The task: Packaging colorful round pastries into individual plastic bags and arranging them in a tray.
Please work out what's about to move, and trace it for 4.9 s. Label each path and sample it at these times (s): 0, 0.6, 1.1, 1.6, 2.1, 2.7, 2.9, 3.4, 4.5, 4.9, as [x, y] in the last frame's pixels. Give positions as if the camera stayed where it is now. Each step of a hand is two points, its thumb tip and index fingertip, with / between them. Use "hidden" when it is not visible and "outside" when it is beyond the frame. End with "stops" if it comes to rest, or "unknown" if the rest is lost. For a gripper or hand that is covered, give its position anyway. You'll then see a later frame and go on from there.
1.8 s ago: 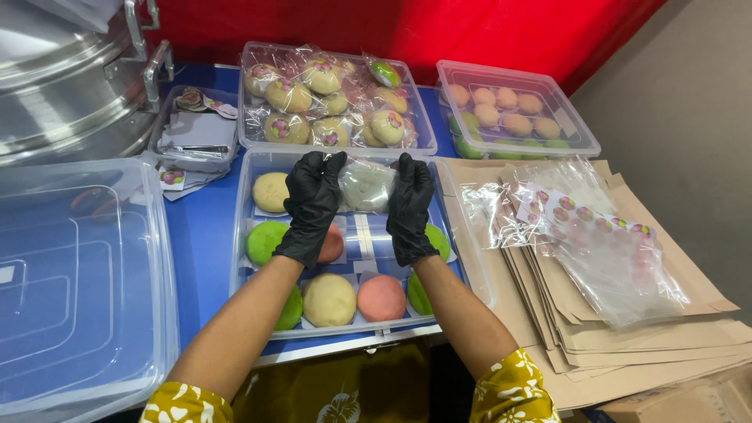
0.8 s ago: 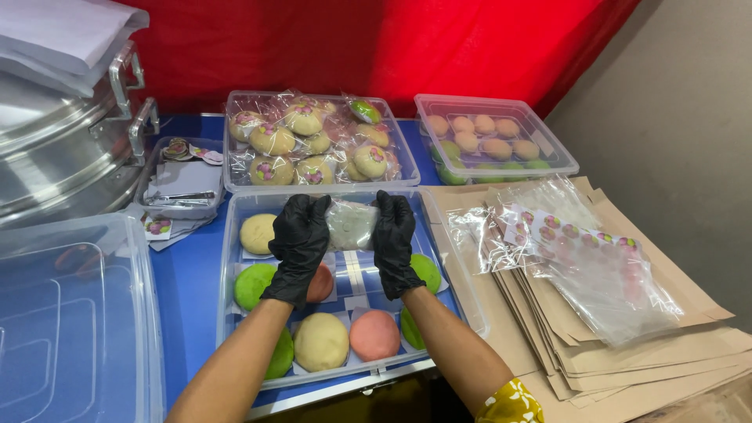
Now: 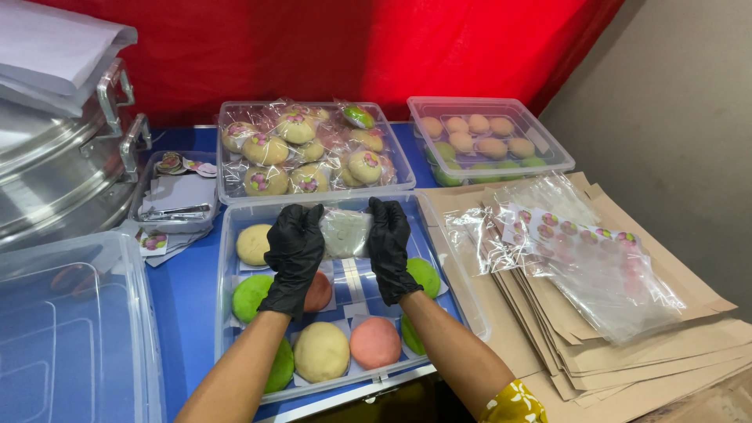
left hand: [319, 205]/[309, 222] [316, 205]/[310, 224] [315, 206]/[309, 225] [317, 208]/[310, 226] [315, 206]/[311, 223] [318, 201]/[313, 213] [326, 201]/[323, 211] [316, 200]/[311, 206] [326, 249]/[349, 230] [345, 243]/[334, 219]
right hand: [376, 198]/[370, 211] [376, 199]/[369, 210] [374, 200]/[368, 211] [373, 201]/[368, 212] [378, 200]/[371, 210] [387, 186]/[380, 200] [387, 188]/[381, 202] [358, 195]/[360, 209] [361, 199]/[384, 174] [368, 194]/[379, 193]

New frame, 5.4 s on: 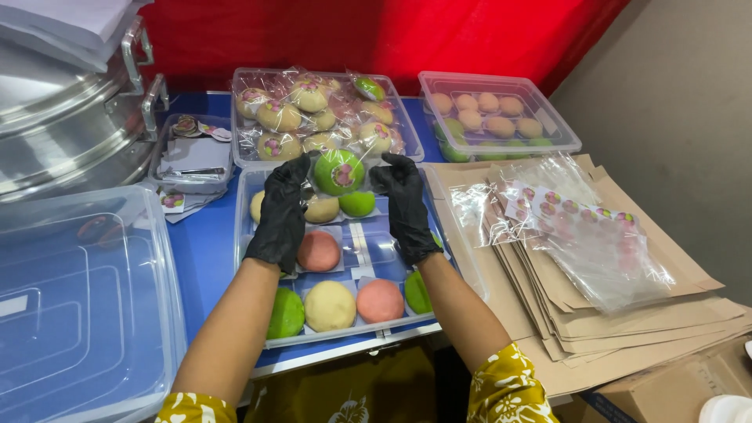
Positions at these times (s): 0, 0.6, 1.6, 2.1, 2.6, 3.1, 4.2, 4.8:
green round pastry in clear plastic bag: [338, 173] [345, 184] [364, 197] [362, 194] [345, 180] [349, 190] [356, 171] [339, 192]
left hand: [308, 155]/[306, 160] [329, 158]/[329, 159] [320, 163]/[321, 178] [354, 188]/[335, 194] [344, 171]/[328, 173] [350, 197]/[333, 184] [317, 154]/[322, 155] [353, 172]/[339, 174]
right hand: [379, 165]/[385, 156] [387, 151]/[377, 170] [400, 160]/[392, 176] [406, 155]/[393, 174] [350, 178]/[378, 141] [369, 169]/[374, 167] [368, 167]/[397, 139] [367, 162]/[372, 145]

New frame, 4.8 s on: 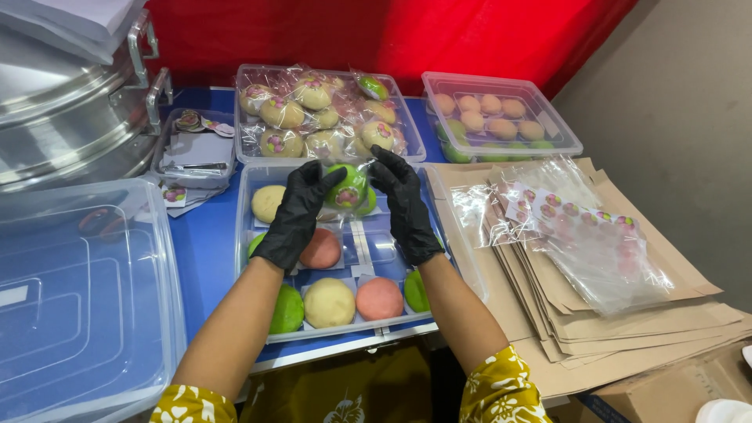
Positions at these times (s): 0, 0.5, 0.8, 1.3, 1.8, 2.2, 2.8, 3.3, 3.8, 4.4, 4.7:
green round pastry in clear plastic bag: [345, 188] [351, 195] [360, 195] [347, 190] [338, 183] [334, 133] [317, 106] [350, 94] stops
clear plastic bag: [483, 215] [483, 215] [483, 215] [483, 215] [483, 215] [483, 215] [483, 215] [483, 215] [483, 215] [498, 209] [513, 196]
left hand: [357, 170]/[343, 172] [344, 168]/[344, 170] [378, 201]/[368, 193] [346, 189]/[323, 175] [340, 179]/[314, 167] [348, 131]/[313, 114] [325, 122]/[321, 100] [341, 149]/[341, 134] [336, 173]/[335, 159] [352, 183]/[353, 169] [349, 184]/[350, 169]
right hand: [371, 160]/[376, 144] [373, 160]/[375, 165] [389, 161]/[389, 166] [353, 188]/[378, 162] [516, 208]/[556, 186] [521, 224]/[552, 215] [511, 241]/[529, 226] [528, 205]/[521, 206] [480, 209]/[483, 193] [464, 229]/[465, 201] [498, 186]/[498, 189]

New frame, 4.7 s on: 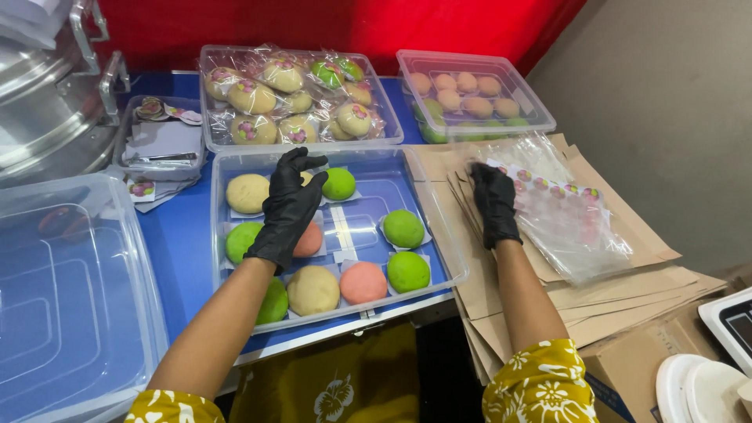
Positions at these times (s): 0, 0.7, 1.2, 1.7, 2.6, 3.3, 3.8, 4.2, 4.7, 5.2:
clear plastic bag: [482, 179] [310, 208] [314, 199] [293, 222] [329, 237] [331, 242] [322, 240] [330, 257] [318, 246] [323, 254]
left hand: [324, 170]/[324, 155] [320, 163]/[311, 165] [284, 153]/[279, 148] [292, 156]/[297, 134] [340, 204]/[343, 186] [342, 193]/[343, 178] [349, 182]/[356, 180] [358, 206]/[355, 201] [344, 186]/[338, 178] [344, 199]/[336, 191]
right hand: [472, 165]/[472, 168] [416, 132]/[372, 126] [348, 175]/[364, 143] [321, 219]/[313, 205] [348, 181]/[346, 174] [356, 174]/[355, 168] [365, 161]/[362, 163] [352, 170]/[348, 169] [344, 179]/[344, 167] [347, 177]/[346, 175]

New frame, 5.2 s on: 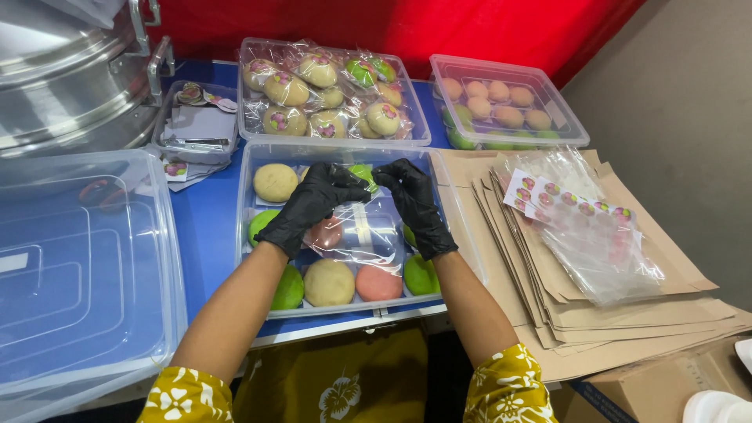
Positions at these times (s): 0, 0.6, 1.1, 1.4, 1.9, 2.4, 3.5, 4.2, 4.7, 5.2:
clear plastic bag: [356, 230] [356, 221] [350, 215] [350, 211] [356, 211] [348, 213] [325, 166] [287, 146] [294, 150] [296, 152]
pink round pastry: [323, 231] [323, 231] [323, 231] [323, 231] [323, 231] [323, 231] [323, 231] [323, 231] [339, 221] [339, 222]
left hand: [369, 194]/[362, 185] [358, 187]/[350, 175] [355, 186]/[346, 176] [352, 183]/[344, 174] [350, 182]/[342, 169] [359, 193]/[353, 173] [263, 131]/[298, 115] [215, 121]/[249, 102] [234, 118]/[263, 105] [237, 115]/[265, 103]
right hand: [374, 172]/[373, 170] [380, 171]/[381, 166] [385, 171]/[384, 172] [380, 176]/[386, 169] [406, 164]/[400, 170] [367, 182]/[369, 169] [359, 174]/[345, 156] [343, 195]/[340, 183] [340, 203]/[340, 187] [343, 206]/[362, 213]

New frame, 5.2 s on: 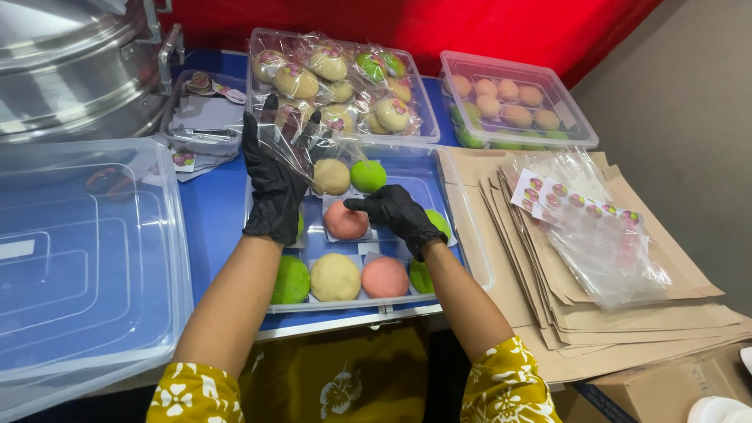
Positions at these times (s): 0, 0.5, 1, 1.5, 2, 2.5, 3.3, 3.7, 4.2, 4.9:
clear plastic bag: [303, 148] [303, 148] [300, 143] [329, 154] [353, 155] [361, 158] [367, 167] [373, 165] [376, 164] [372, 160]
pink round pastry: [345, 220] [344, 222] [346, 225] [360, 176] [370, 167] [375, 157] [369, 164] [371, 166] [373, 165] [363, 164]
left hand: [245, 108]/[273, 97] [249, 109]/[275, 96] [244, 115]/[265, 101] [282, 110]/[292, 90] [335, 144]/[317, 94] [330, 138]/[342, 114] [334, 137]/[338, 148] [327, 163]/[324, 141] [356, 160]/[350, 135] [358, 167]/[348, 155]
right hand: [348, 204]/[368, 211] [341, 218]/[360, 210] [348, 220]/[358, 199] [389, 174]/[376, 169] [387, 186]/[384, 168] [377, 172]/[382, 158] [372, 173]/[393, 145] [383, 165]/[403, 144] [385, 161]/[401, 143] [389, 161]/[404, 143]

